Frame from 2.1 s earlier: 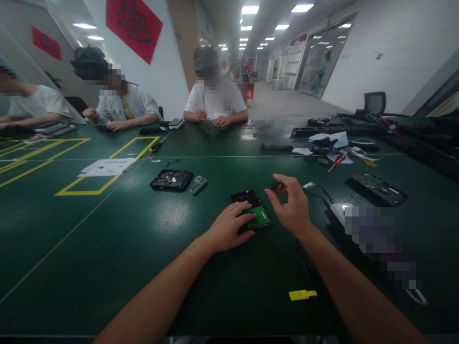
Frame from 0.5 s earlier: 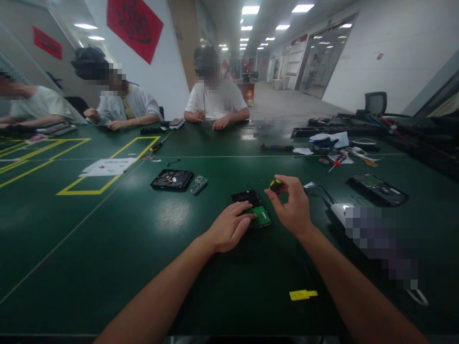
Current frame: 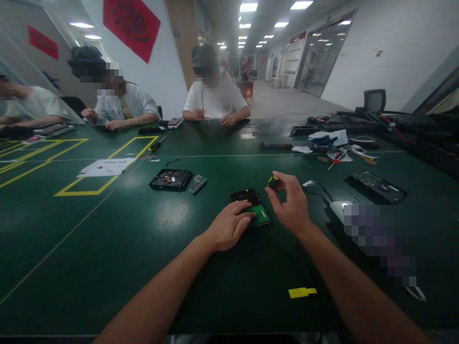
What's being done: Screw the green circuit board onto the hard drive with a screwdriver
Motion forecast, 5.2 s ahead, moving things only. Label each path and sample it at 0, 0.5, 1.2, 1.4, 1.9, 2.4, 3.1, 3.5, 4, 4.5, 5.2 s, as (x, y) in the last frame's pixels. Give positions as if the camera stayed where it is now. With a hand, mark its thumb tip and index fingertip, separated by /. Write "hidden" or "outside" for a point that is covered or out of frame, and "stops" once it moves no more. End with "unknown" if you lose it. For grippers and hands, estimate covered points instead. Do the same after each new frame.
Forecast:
left hand: (248, 220)/(255, 216) (249, 220)/(255, 216) (252, 233)/(256, 216) stops

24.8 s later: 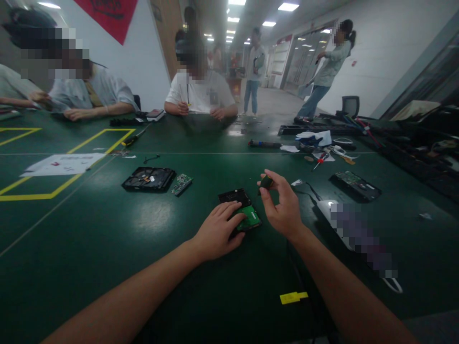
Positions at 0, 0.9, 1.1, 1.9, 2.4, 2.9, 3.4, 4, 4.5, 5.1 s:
yellow and black screwdriver: (263, 186) (263, 185) (264, 187) (264, 185) (264, 185) (263, 187) (261, 186) (263, 187) (263, 186) (277, 197)
right hand: (263, 190)/(264, 170) (264, 189)/(264, 170) (265, 188)/(265, 173) (265, 189)/(265, 169) (262, 189)/(264, 170) (260, 191)/(263, 172) (262, 191)/(263, 170) (260, 192)/(261, 172) (261, 191)/(264, 171) (271, 186)/(272, 175)

